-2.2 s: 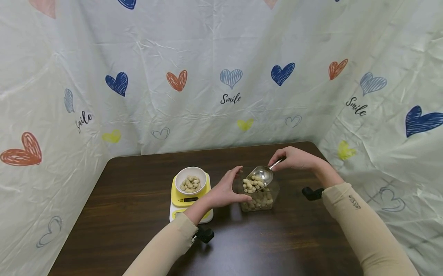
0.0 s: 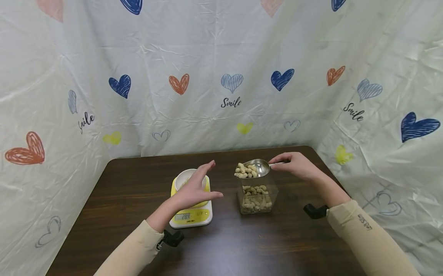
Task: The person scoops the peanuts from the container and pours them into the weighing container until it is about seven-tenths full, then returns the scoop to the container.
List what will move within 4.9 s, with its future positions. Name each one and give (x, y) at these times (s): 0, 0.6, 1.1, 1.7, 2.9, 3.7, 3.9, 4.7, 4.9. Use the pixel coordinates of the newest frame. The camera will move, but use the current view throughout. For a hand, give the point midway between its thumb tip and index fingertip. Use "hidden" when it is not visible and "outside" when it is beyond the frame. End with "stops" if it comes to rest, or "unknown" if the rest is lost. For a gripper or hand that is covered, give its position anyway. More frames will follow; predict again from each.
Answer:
metal scoop: (259, 167) (246, 167) (233, 166) (222, 166) (212, 168) (215, 166) (221, 165) (258, 163) (265, 166)
large scoopful of peanuts: (246, 171) (232, 170) (220, 170) (209, 170) (199, 178) (193, 184) (193, 184) hidden hidden
left hand: (224, 178) (195, 176) (187, 179) (188, 183) (191, 184) (191, 184) (189, 182) (217, 180) (228, 183)
right hand: (276, 165) (263, 165) (250, 164) (239, 164) (226, 164) (232, 162) (238, 161) (277, 159) (283, 161)

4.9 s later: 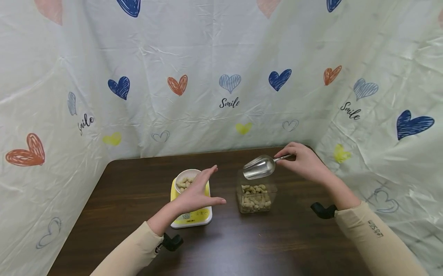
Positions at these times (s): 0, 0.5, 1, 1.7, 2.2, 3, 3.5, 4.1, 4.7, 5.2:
metal scoop: (263, 166) (262, 178) (260, 181) (259, 184) (260, 180) (261, 176) (263, 178) stops
left hand: (227, 183) (249, 185) (250, 182) stops
right hand: (281, 160) (276, 172) (272, 174) (270, 178) (275, 173) (277, 171) (278, 173) stops

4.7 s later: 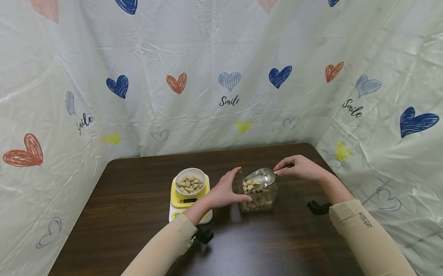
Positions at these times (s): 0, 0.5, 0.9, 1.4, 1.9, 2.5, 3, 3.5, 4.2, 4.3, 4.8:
metal scoop: (264, 177) (265, 178) (265, 177) (268, 173) (264, 165) (253, 161) (232, 162) (218, 166) (214, 165) (215, 164) (229, 160)
small scoopful of peanuts: (251, 183) (251, 183) (252, 182) (254, 178) (250, 169) (239, 164) (220, 165) (206, 172) (194, 180) (194, 180) hidden
right hand: (282, 172) (281, 173) (283, 172) (285, 169) (283, 162) (272, 159) (251, 159) (235, 163) (231, 160) (232, 160) (247, 156)

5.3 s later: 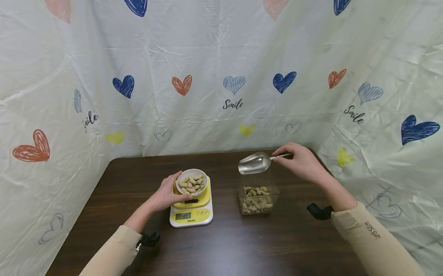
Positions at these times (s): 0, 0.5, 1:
metal scoop: (259, 162) (265, 180) (260, 186)
right hand: (279, 158) (281, 173) (274, 179)

